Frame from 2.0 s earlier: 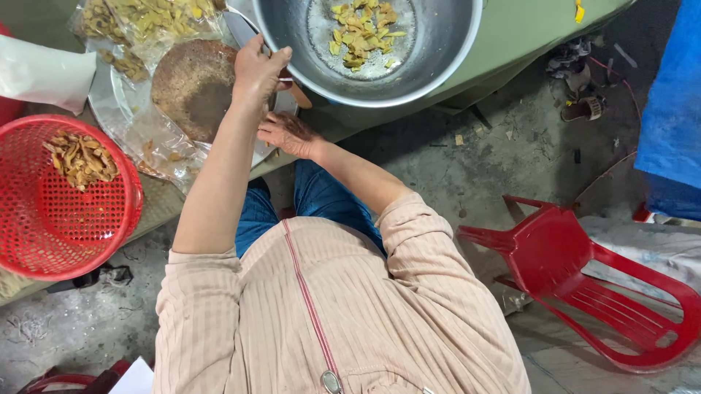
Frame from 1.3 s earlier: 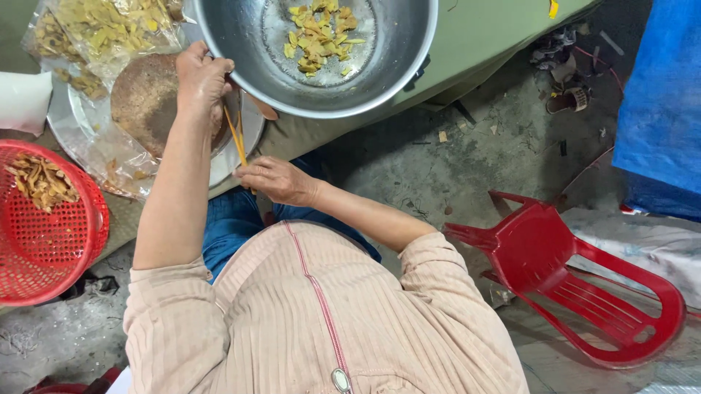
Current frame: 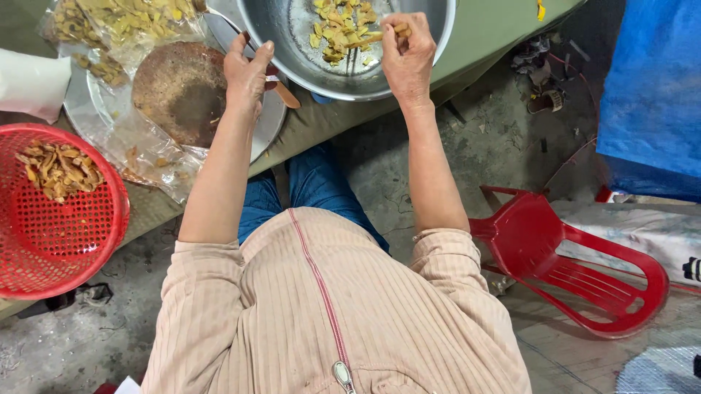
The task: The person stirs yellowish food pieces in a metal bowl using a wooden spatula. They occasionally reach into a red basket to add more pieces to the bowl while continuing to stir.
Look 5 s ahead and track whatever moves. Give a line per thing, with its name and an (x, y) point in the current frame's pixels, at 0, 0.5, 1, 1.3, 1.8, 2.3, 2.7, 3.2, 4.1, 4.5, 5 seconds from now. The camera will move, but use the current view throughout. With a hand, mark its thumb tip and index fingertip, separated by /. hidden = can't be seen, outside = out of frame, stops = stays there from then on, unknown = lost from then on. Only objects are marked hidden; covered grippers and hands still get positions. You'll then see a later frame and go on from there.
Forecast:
wooden chopsticks: (378, 36) (368, 47) (396, 24) (362, 37) (379, 25) (369, 18) (341, 17) (362, 7) (326, 26) (369, 7) (370, 27)
left hand: (268, 43)/(251, 32) (265, 47)/(258, 43) (271, 42)/(258, 32) (268, 44)/(255, 39) (279, 57)/(266, 54) stops
right hand: (392, 26)/(385, 23) (377, 41)/(369, 48) (405, 23)/(401, 10) (383, 34)/(370, 27) (391, 24)/(383, 16) (379, 17)/(370, 12) (357, 16)/(346, 6) (368, 7)/(360, 5) (343, 21)/(332, 15) (369, 5)/outside (384, 20)/(375, 12)

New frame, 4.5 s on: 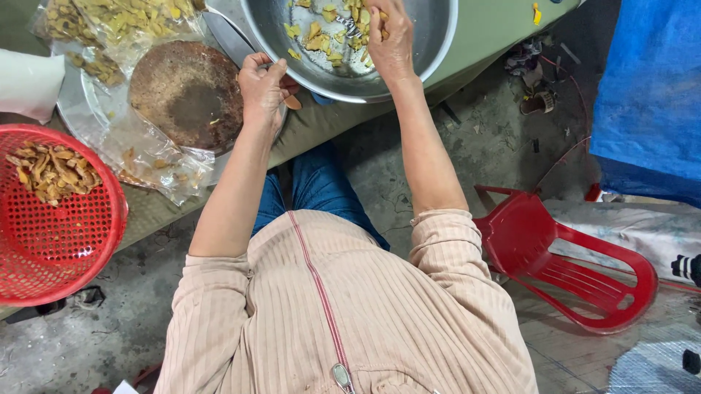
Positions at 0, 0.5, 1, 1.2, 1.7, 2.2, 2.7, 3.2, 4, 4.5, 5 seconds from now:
wooden chopsticks: (375, 13) (376, 33) (366, 50) (394, 41) (377, 53) (392, 45) (391, 47) (373, 56) (398, 45) (366, 58) (380, 52)
red plastic basket: (42, 214) (42, 214) (42, 214) (42, 214) (42, 214) (42, 214) (42, 214) (42, 214) (42, 214) (24, 212) (35, 207)
left hand: (281, 61)/(271, 62) (282, 62)/(273, 62) (281, 60)/(273, 62) (282, 60)/(274, 63) (281, 63)/(274, 66) (282, 62)/(276, 66) (266, 52)/(270, 63) (240, 93)/(234, 42) (92, 79)/(36, 57) (113, 174)/(63, 145) (64, 274)/outside
right hand: (374, 10)/(366, 2) (391, 26)/(380, 18) (382, 42)/(369, 38) (408, 31)/(400, 27) (393, 48)/(382, 41) (411, 41)/(399, 40) (411, 44)/(401, 40) (387, 55)/(373, 50) (409, 52)/(400, 45) (377, 61)/(368, 55) (389, 57)/(377, 53)

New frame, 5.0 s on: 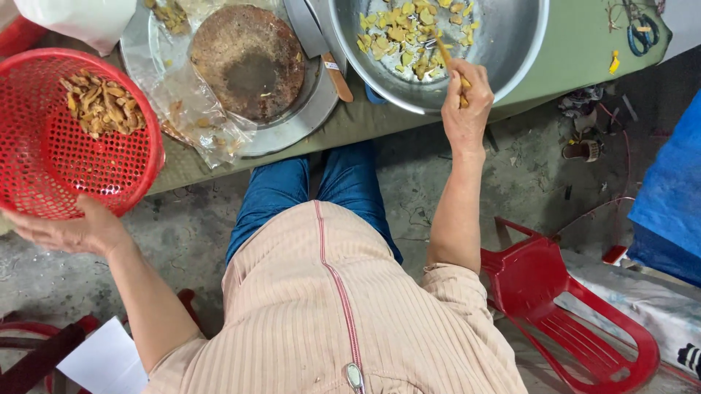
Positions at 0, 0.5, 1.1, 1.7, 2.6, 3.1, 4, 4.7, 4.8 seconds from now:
wooden chopsticks: (450, 66) (463, 60) (443, 67) (465, 45) (466, 31) (415, 49) (420, 29) (413, 23) (407, 29)
red plastic basket: (72, 136) (75, 142) (82, 163) (82, 151) (83, 142) stops
left hand: (84, 205)/(2, 213) (103, 211)/(75, 217) (113, 236)/(76, 237) (105, 216)/(81, 221) (238, 148)/(214, 123) (281, 98)/(280, 57) stops
right hand: (458, 74)/(447, 66) (478, 68)/(467, 60) (462, 70)/(452, 65) (478, 46)/(468, 39) (475, 36)/(468, 27) (439, 41)/(427, 38) (436, 19)/(425, 16) (436, 10)/(421, 15) (429, 16)/(415, 19)

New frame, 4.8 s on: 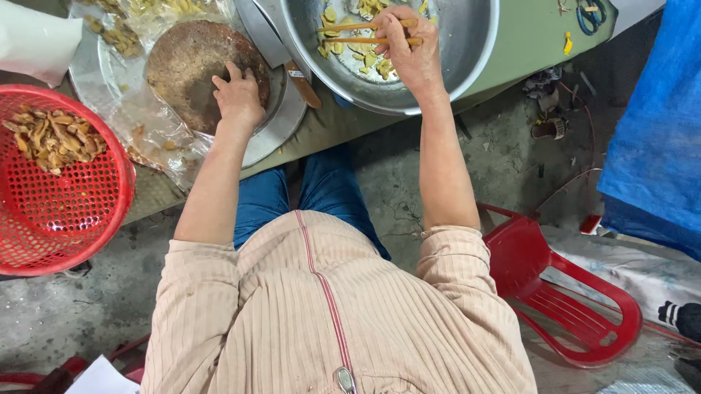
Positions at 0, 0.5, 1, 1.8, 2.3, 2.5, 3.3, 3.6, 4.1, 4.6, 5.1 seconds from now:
wooden chopsticks: (368, 33) (375, 17) (387, 43) (418, 31) (394, 42) (395, 45) (385, 44) (443, 30) (437, 55) (454, 16) (440, 44)
left hand: (254, 108)/(246, 72) (251, 109)/(247, 72) (253, 107)/(246, 70) (255, 110)/(246, 71) (252, 110)/(246, 72) (267, 112)/(249, 61) (263, 90)/(243, 64) (264, 102)/(240, 53) (267, 106)/(238, 50) stops
right hand: (387, 19)/(375, 23) (392, 12)/(382, 6) (408, 29)/(395, 33) (439, 25)/(427, 24) (414, 39)/(401, 35) (417, 48)/(403, 41) (401, 42)/(389, 40) (450, 32)/(445, 23) (454, 48)/(441, 49) (454, 20)/(450, 12) (452, 39)/(444, 37)

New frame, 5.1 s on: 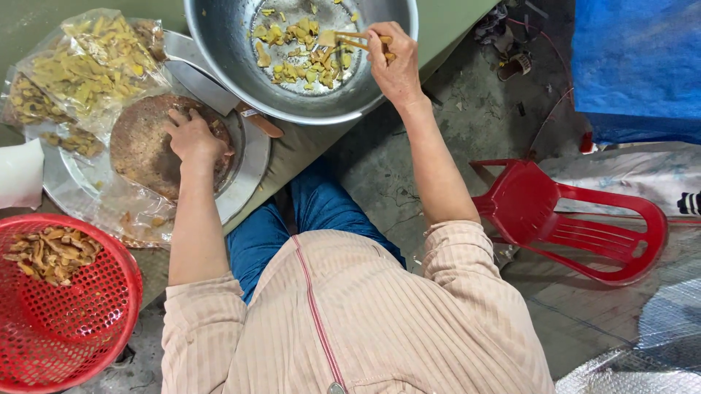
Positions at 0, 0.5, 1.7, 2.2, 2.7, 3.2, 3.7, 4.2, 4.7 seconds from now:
wooden chopsticks: (361, 42) (366, 25) (346, 35) (338, 34) (345, 30) (326, 44) (319, 34) (342, 41) (360, 52)
right hand: (370, 34)/(363, 34) (367, 16)/(366, 22) (361, 30)/(351, 30) (353, 27)/(346, 28) (357, 24)/(345, 20) (335, 41)/(327, 39) (329, 34)/(324, 37) (352, 43)/(346, 42) (374, 51)/(367, 48)

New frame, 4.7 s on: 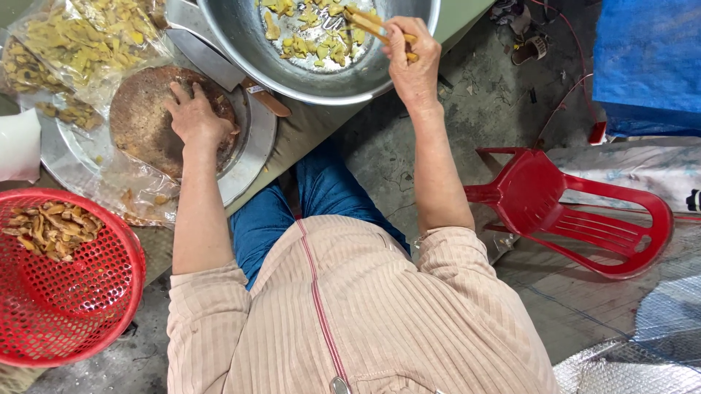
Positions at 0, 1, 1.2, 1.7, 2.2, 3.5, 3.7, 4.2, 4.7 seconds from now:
wooden chopsticks: (378, 27) (391, 43) (379, 60) (364, 59) (318, 65) (346, 72) (370, 47) (341, 41) (331, 22)
right hand: (394, 26)/(385, 23) (399, 40)/(393, 40) (391, 51)/(385, 55) (373, 50)/(364, 51) (335, 65)/(323, 66) (365, 66)/(354, 70) (380, 45)/(370, 44) (340, 36)/(334, 40) (326, 18)/(316, 19)

